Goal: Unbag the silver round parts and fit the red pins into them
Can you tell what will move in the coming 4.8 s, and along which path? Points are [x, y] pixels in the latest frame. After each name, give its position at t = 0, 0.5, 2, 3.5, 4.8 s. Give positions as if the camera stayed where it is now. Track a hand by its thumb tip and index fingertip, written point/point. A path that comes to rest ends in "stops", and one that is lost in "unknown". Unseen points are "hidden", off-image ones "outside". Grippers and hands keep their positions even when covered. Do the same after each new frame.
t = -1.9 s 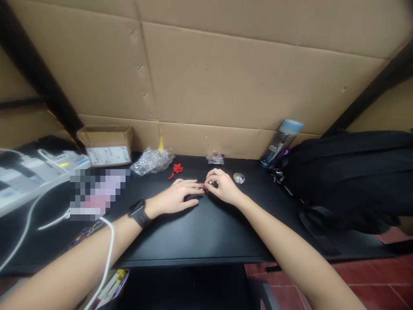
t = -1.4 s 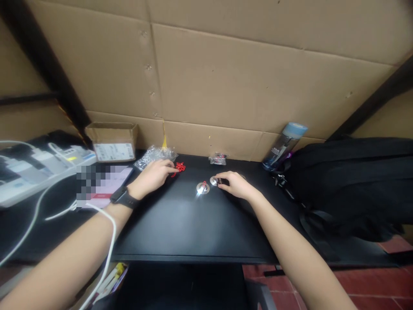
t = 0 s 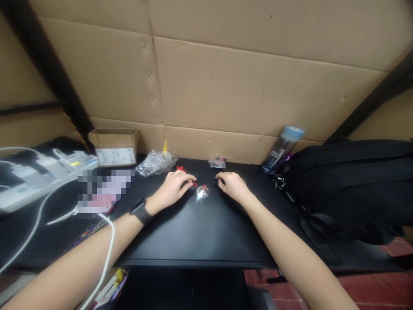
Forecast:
silver round disc: hidden [205, 182] [201, 187] stops
left hand: [192, 183]/[196, 181] [200, 186]/[201, 186] [202, 189]/[194, 189] [201, 189]/[199, 184] [202, 192]/[199, 189]
right hand: [221, 180]/[215, 179] [203, 183]/[205, 181] [198, 198]/[199, 179] stops

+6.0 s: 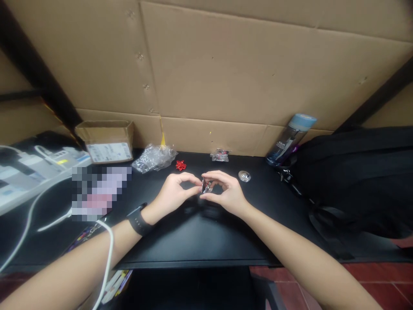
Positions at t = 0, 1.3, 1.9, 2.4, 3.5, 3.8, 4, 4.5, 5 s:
left hand: [202, 188]/[202, 186] [200, 186]/[200, 186] [200, 185]/[202, 184] [201, 185]/[202, 184] [200, 186]/[202, 186] [199, 186]/[201, 187] [199, 186]/[201, 187] [201, 184]/[202, 182] [205, 192]/[203, 174]
right hand: [201, 199]/[202, 177] [201, 199]/[202, 176] [201, 199]/[202, 176] [201, 200]/[202, 176] [201, 200]/[201, 177] [200, 199]/[202, 177] [200, 199]/[202, 179] [201, 197]/[204, 175] [206, 190]/[205, 177]

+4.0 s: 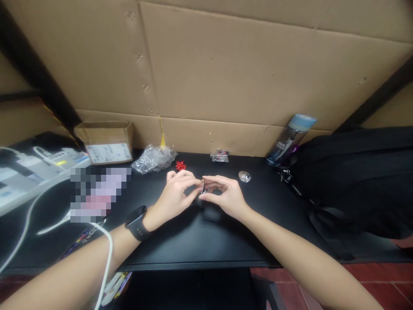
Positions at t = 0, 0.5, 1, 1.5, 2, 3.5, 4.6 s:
silver round disc: [203, 187] [204, 188] [203, 184] [203, 187] [203, 187] [216, 185] [217, 184]
red pin: hidden hidden [199, 183] [199, 186] [206, 183] [219, 180] [220, 179]
left hand: [199, 187]/[201, 188] [201, 185]/[202, 183] [205, 193]/[203, 175] [205, 197]/[209, 183] [202, 194]/[203, 181] [186, 174]/[192, 172] [144, 170]/[153, 158]
right hand: [200, 200]/[202, 179] [201, 198]/[203, 176] [206, 191]/[205, 178] [205, 186]/[205, 188] [212, 184]/[212, 185] [222, 179]/[220, 181] [223, 179]/[221, 180]

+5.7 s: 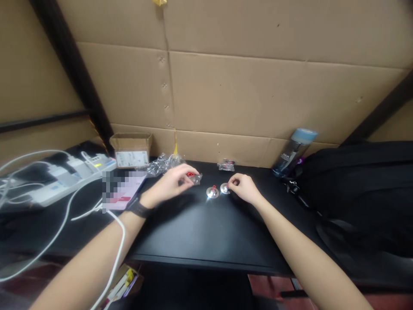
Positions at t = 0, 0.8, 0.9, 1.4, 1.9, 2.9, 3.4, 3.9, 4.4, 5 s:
silver round disc: [212, 193] [212, 193] [212, 193] [213, 191] [211, 186] [205, 184] [206, 181] [211, 186] stops
silver round disc: [225, 189] [227, 189] [227, 189] [227, 189] [227, 189] [226, 188] [220, 182] [212, 186] stops
red pin: [228, 185] hidden hidden hidden hidden hidden [222, 182] [214, 185] [214, 187] [216, 189]
small clear plastic bag: [194, 179] [199, 188] [199, 189] [202, 189] [197, 196] stops
left hand: [193, 184]/[198, 175] [205, 192]/[210, 183] [204, 190]/[209, 182] [205, 192]/[210, 184] [206, 190]/[208, 184] [204, 183]/[207, 183] [204, 184]/[202, 184] [209, 189]/[205, 190] stops
right hand: [231, 185]/[229, 186] [224, 191]/[219, 181] [225, 189]/[221, 183] [220, 189]/[212, 190] [222, 188]/[210, 186] [232, 190]/[225, 188] [223, 182]/[223, 184] [214, 185]/[213, 184] [212, 189]/[211, 184] [210, 200]/[209, 178]

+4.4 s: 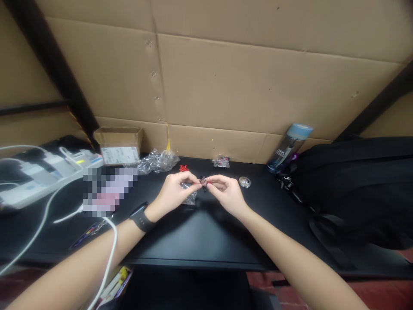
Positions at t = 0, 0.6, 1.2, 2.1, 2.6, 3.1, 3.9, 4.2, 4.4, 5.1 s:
silver round disc: [203, 183] [204, 186] [208, 183] [201, 198] [200, 203] [198, 203] [199, 203] [199, 203] stops
silver round disc: [205, 183] [206, 186] [209, 183] [202, 198] [202, 203] [200, 203] [200, 204] [200, 203] stops
red pin: [208, 185] [210, 187] [214, 186] [207, 199] [208, 203] [205, 204] [206, 204] [205, 203] stops
small clear plastic bag: [190, 196] [190, 196] [190, 196] [195, 193] [195, 187] stops
left hand: [201, 185]/[198, 185] [202, 187]/[198, 185] [189, 179]/[193, 178] [197, 204]/[200, 190] [192, 200]/[193, 201] [191, 192]/[190, 195] [192, 197]/[193, 198] [194, 193]/[192, 195] stops
right hand: [206, 187]/[205, 182] [204, 198]/[203, 176] [208, 194]/[207, 176] [205, 207]/[199, 196] [205, 211]/[197, 202] [203, 211]/[196, 203] [205, 211]/[197, 205] [204, 211]/[198, 204] [204, 210]/[198, 203] [201, 206]/[198, 201]

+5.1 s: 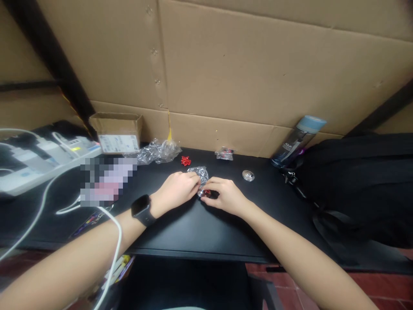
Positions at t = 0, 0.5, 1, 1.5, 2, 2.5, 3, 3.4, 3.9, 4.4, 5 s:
silver round disc: [202, 193] [200, 188] [202, 186] [202, 181] [202, 183] [203, 181] [205, 181] [206, 181] [206, 178] [205, 178] [209, 194]
silver round disc: [203, 193] [202, 189] [204, 186] [203, 181] [203, 183] [204, 181] [206, 181] [207, 181] [207, 178] [206, 178] [210, 194]
red pin: [207, 193] [206, 189] [207, 187] [207, 184] [205, 184] [208, 183] [210, 183] [213, 184] hidden hidden hidden
small clear plastic bag: [199, 177] [203, 173] [204, 176] [204, 171] [204, 171] [204, 171] [205, 176] [205, 179] [207, 183] [206, 184] [207, 198]
left hand: [198, 184]/[195, 186] [192, 189]/[196, 189] [191, 195]/[197, 190] [189, 193]/[201, 186] [189, 194]/[201, 190] [191, 196]/[203, 191] [194, 202]/[205, 200] [198, 205]/[209, 203] [199, 206]/[211, 205] [201, 208]/[211, 206] [200, 207]/[212, 188]
right hand: [203, 198]/[201, 194] [203, 195]/[201, 191] [204, 191]/[203, 188] [205, 186]/[204, 185] [202, 186]/[202, 184] [205, 187]/[207, 184] [206, 184]/[208, 178] [209, 187]/[208, 177] [209, 182]/[212, 177] [208, 183]/[207, 176] [223, 211]/[211, 187]

